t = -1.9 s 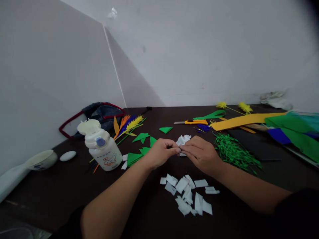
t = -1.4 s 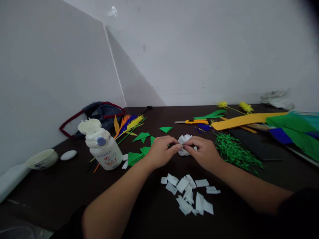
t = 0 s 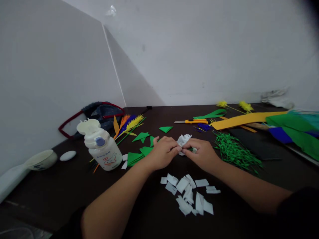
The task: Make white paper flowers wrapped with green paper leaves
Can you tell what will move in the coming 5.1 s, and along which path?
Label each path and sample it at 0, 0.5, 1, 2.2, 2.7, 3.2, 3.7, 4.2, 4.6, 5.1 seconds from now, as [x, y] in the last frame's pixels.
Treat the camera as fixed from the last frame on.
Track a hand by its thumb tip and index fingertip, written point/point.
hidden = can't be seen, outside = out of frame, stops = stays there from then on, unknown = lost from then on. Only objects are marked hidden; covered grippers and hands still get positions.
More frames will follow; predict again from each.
right hand: [184, 151]/[182, 152] [183, 151]/[181, 151] [183, 151]/[181, 151] [184, 151]/[182, 153] [184, 151]/[183, 151] [184, 151]/[183, 151] [182, 151]/[178, 149] [183, 150]/[182, 151] [185, 146]/[186, 150] [185, 145]/[181, 145]

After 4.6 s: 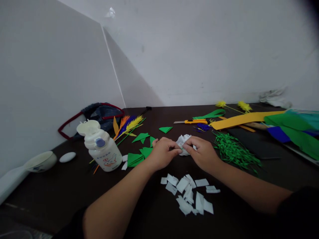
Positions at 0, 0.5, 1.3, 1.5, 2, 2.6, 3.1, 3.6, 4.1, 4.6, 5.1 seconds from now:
twisted green paper leaf with white core: [182, 149] [184, 150] [186, 152] [185, 151] [185, 151] [185, 153] [182, 157] [181, 150] [185, 152] [185, 153] [183, 151]
left hand: [181, 151]/[180, 154] [183, 151]/[180, 158] [186, 154]/[185, 160] [186, 153]/[185, 159] [187, 155]/[186, 161] [187, 157]/[186, 164] [187, 157]/[185, 155] [182, 151]/[180, 155] stops
right hand: [185, 146]/[186, 150] [185, 145]/[182, 145] [185, 144]/[187, 150] [184, 147]/[182, 149] [184, 145]/[195, 154] [184, 146]/[192, 153] [182, 147]/[192, 156] [184, 148]/[183, 150] [185, 144]/[188, 151] [185, 145]/[191, 152] [185, 147]/[184, 147]

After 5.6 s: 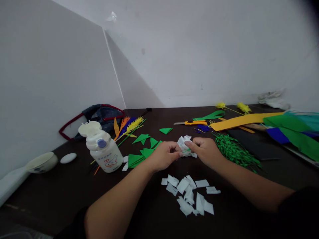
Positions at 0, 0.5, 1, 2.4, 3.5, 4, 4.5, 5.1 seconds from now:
left hand: [182, 155]/[180, 157] [186, 156]/[182, 157] [182, 151]/[179, 157] [181, 151]/[179, 157] [179, 148]/[177, 154] [181, 150]/[178, 155] [175, 144]/[173, 150] [162, 147]/[162, 142]
right hand: [186, 143]/[195, 153] [183, 146]/[190, 156] [185, 147]/[185, 151] [185, 146]/[188, 153] [186, 144]/[187, 147] [186, 148]/[187, 154] [211, 140]/[213, 141] [189, 151]/[192, 150]

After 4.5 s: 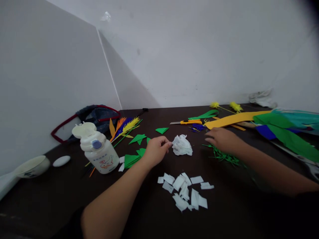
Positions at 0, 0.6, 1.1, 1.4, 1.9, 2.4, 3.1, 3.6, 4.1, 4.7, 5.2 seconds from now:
green paper triangle: hidden [160, 144] [160, 145] [159, 144] [152, 137] [152, 139] [153, 143] [154, 142] [165, 148] [174, 146] [172, 141]
white paper rectangle: [197, 180] [197, 180] [197, 180] [197, 180] [197, 180] [197, 180] [197, 180] [198, 181] [184, 157] [182, 147] [182, 143]
left hand: [171, 143]/[170, 149] [159, 146]/[159, 142] [154, 145]/[156, 144] [154, 142]/[154, 144] [149, 134]/[148, 137] [148, 136]/[152, 133] [151, 137]/[155, 138] [152, 137]/[155, 137] [172, 148]/[172, 148] [170, 144]/[173, 142] [172, 143]/[172, 138]
right hand: [206, 139]/[207, 140] [185, 150]/[188, 148] [180, 170]/[173, 167] [180, 175]/[179, 177] [179, 177]/[178, 176] [178, 169]/[175, 171] [186, 178]/[186, 179] [202, 185]/[199, 181] [182, 155]/[183, 153] [179, 145]/[181, 143] [183, 142]/[181, 141]

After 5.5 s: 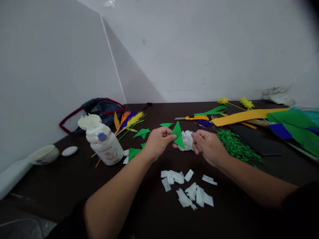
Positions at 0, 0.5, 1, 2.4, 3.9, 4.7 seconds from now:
green paper triangle: [178, 135] [182, 139] [186, 145] [184, 144] [172, 133] [172, 132]
left hand: [178, 136]/[174, 137] [179, 138]/[177, 142] [184, 140]/[181, 145] [184, 140]/[181, 144] [175, 135]/[170, 136] [153, 138]/[153, 140]
right hand: [192, 134]/[196, 143] [188, 138]/[184, 132] [187, 142]/[190, 145] [190, 146]/[184, 144] [176, 136]/[171, 133] [178, 132]/[180, 135]

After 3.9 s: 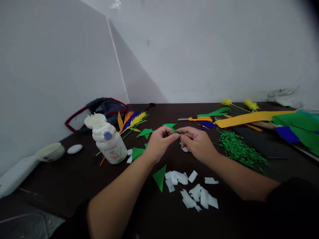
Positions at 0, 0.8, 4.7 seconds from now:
green paper triangle: [177, 133] [176, 132] [181, 147]
left hand: [180, 135]/[175, 136] [157, 138]/[156, 140] [183, 147]/[187, 143]
right hand: [180, 136]/[176, 133] [182, 133]/[184, 135] [214, 146]/[210, 141]

